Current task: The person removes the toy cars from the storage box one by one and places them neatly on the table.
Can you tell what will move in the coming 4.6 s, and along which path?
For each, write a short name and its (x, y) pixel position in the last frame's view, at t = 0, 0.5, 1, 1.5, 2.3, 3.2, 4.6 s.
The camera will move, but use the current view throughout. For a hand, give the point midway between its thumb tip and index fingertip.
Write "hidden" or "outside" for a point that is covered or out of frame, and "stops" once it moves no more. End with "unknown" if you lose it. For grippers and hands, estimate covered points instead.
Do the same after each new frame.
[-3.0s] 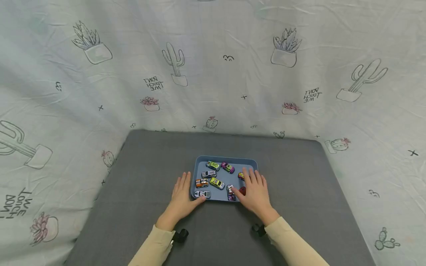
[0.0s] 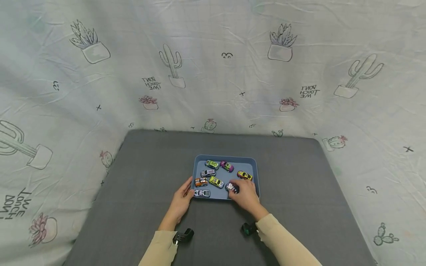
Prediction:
white and purple toy car: (233, 188) (237, 184) (255, 171) (272, 166) (271, 170) stops
right hand: (228, 189) (232, 183) (251, 170) (270, 165) (270, 169) (259, 169) (241, 190)

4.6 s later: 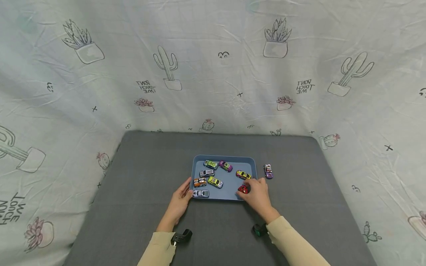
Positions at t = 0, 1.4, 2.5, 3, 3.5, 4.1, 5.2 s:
red toy car: (244, 189) (249, 181) (262, 174) (271, 169) (279, 167) (280, 167) (277, 170)
right hand: (239, 190) (243, 181) (256, 172) (267, 166) (276, 163) stops

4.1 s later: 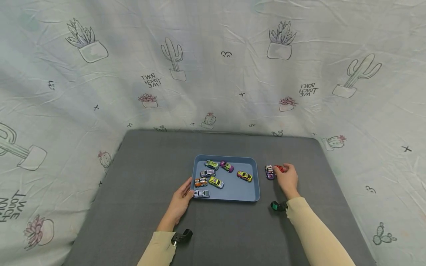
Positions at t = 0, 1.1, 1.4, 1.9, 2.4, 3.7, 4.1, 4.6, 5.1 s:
yellow and black toy car: (245, 177) (245, 177) (245, 177) (245, 177) (245, 176) (245, 175) (245, 174) (254, 172) (269, 170)
right hand: (279, 166) (279, 165) (273, 164) (251, 168) (241, 173) (242, 175) (242, 174) (251, 171) (267, 169)

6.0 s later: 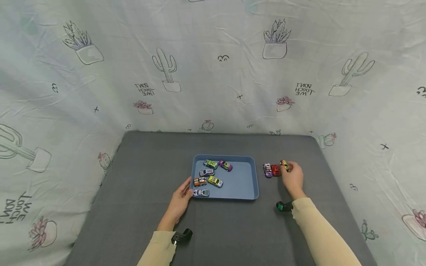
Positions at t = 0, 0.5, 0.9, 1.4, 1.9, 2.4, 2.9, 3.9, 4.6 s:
right hand: (285, 165) (284, 168) (284, 168) (284, 167) (267, 162) (245, 166) (229, 173) (213, 182) (213, 185)

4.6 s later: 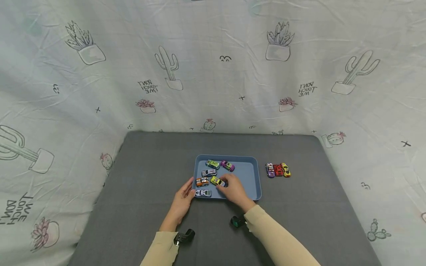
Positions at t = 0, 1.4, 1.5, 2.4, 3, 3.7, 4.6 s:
lime yellow and white toy car: (218, 182) (248, 166) (252, 164) (278, 162) (290, 162) stops
right hand: (216, 185) (247, 169) (251, 167) (277, 165) (291, 165) (294, 165) (294, 164)

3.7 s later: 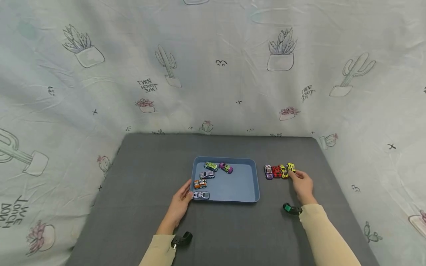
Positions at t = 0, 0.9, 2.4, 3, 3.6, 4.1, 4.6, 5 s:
right hand: (293, 172) (293, 171) (259, 164) (236, 166) (228, 170) stops

